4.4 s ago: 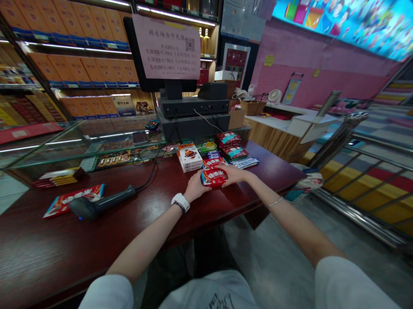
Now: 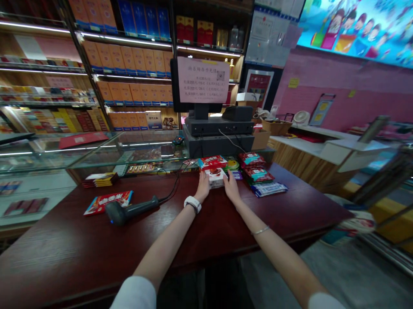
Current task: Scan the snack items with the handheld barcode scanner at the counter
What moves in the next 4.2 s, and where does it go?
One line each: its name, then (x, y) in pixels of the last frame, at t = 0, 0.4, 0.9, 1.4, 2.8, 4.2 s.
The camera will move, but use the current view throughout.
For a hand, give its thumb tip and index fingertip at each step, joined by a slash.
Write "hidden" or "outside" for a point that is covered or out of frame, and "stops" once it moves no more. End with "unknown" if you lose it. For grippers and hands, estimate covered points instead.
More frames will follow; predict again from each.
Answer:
red snack packet with blue ends: (109, 202) (109, 202) (109, 202) (109, 202) (121, 201) (171, 168)
black handheld barcode scanner: (128, 211) (128, 211) (133, 213) (168, 204) stops
right hand: (224, 174)/(226, 169) (183, 189)/(179, 176) (145, 214)/(136, 204) (186, 199)/(174, 196) (124, 215)/(131, 200) (182, 177)/(180, 168)

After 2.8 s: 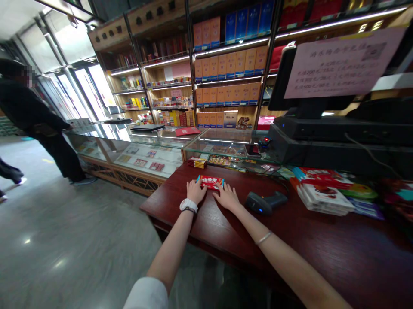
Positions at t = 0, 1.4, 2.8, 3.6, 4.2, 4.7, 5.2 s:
red snack packet with blue ends: (211, 182) (265, 167) (263, 172) (254, 172) (260, 175) (257, 179) (254, 174)
left hand: (205, 186)/(202, 182) (254, 176)/(251, 170) (255, 183)/(244, 162) (251, 180)/(247, 163) (249, 181)/(242, 158) (246, 182)/(247, 162) (240, 178)/(240, 164)
right hand: (213, 194)/(217, 184) (278, 181)/(276, 170) (279, 184)/(275, 178) (261, 182)/(253, 163) (261, 180)/(263, 161) (255, 190)/(264, 167) (260, 185)/(270, 163)

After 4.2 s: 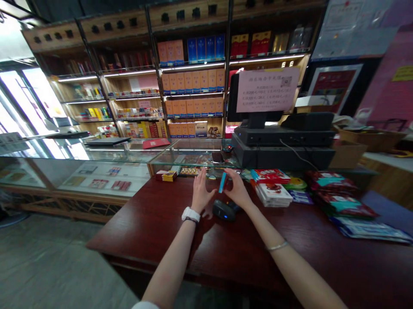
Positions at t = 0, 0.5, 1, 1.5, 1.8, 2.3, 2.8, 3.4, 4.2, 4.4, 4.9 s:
red snack packet with blue ends: (223, 182) (221, 186) (218, 182) (221, 182) (221, 182) (223, 182) (220, 182) (218, 181) (216, 180) (214, 179) (209, 177)
black handheld barcode scanner: (226, 210) (226, 210) (226, 210) (226, 210) (226, 210) (226, 210) (226, 210) (226, 210) (228, 210) (229, 208) (235, 192)
left hand: (215, 189)/(206, 168) (212, 190)/(211, 170) (207, 187)/(205, 173) (207, 188)/(208, 174) (207, 189)/(210, 173) (210, 190)/(215, 177) (210, 191)/(214, 181) (209, 190)/(211, 184) (209, 190)/(209, 184) (208, 190)/(208, 184) (204, 188)/(204, 181)
right hand: (225, 186)/(224, 169) (218, 198)/(224, 175) (224, 191)/(229, 170) (227, 191)/(228, 173) (226, 189)/(232, 171) (226, 190)/(232, 173) (227, 190)/(231, 172) (240, 195)/(238, 179) (235, 213)/(223, 204) (235, 210)/(224, 201) (236, 200)/(234, 187)

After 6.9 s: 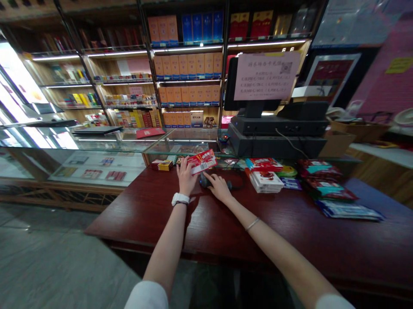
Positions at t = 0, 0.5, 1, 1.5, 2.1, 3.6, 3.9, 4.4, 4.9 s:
red snack packet with blue ends: (202, 161) (215, 167) (227, 176) (229, 176) (231, 177) (231, 173) (232, 172) (256, 164) (268, 161)
left hand: (197, 172)/(196, 166) (207, 176)/(208, 170) (217, 184)/(220, 177) (224, 186)/(229, 177) (225, 187)/(235, 182) (219, 181)/(223, 175) (217, 181)/(224, 172) (240, 174)/(247, 170) (254, 171)/(260, 167)
right hand: (210, 187)/(204, 173) (233, 179)/(235, 161) (238, 186)/(242, 167) (234, 189)/(237, 170) (232, 188)/(231, 168) (242, 182)/(242, 166) (243, 181)/(240, 169) (262, 174)/(265, 167) (273, 169)/(276, 165)

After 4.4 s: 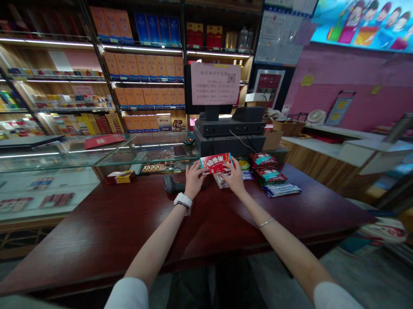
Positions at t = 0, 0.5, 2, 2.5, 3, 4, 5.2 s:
red snack packet with blue ends: (216, 163) (225, 159) stops
left hand: (203, 175)/(208, 170) (215, 170)/(219, 165) (217, 174)/(218, 166) (217, 174)/(218, 165) (217, 175)/(218, 166) (161, 185)/(159, 173) (115, 180)/(109, 177)
right hand: (221, 172)/(222, 165) (230, 166)/(232, 162) (230, 171)/(228, 165) (229, 171)/(229, 164) (228, 173)/(228, 166) (170, 191)/(165, 177) (127, 189)/(127, 176)

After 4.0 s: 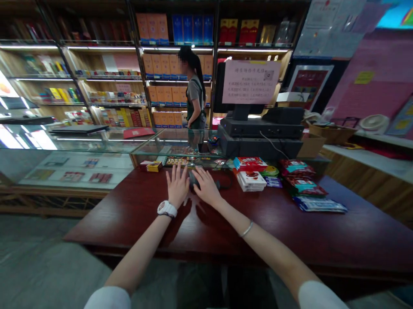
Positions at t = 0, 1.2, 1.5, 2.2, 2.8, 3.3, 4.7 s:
yellow and maroon snack box: (150, 163) (152, 164) (152, 164) (157, 176) (164, 182) (165, 182) (198, 163)
stack of yellow and maroon snack boxes: (151, 167) (151, 167) (151, 168) (155, 182) (162, 188) stops
left hand: (188, 178)/(186, 167) (146, 168)/(142, 164) (147, 169)/(144, 165) (151, 188)/(147, 179) (159, 195)/(152, 183) (157, 189)/(153, 181) (188, 173)/(189, 165)
right hand: (196, 185)/(191, 171) (155, 178)/(156, 166) (154, 178)/(155, 168) (162, 194)/(166, 175) (172, 198)/(174, 180) (170, 192)/(172, 179) (206, 172)/(206, 165)

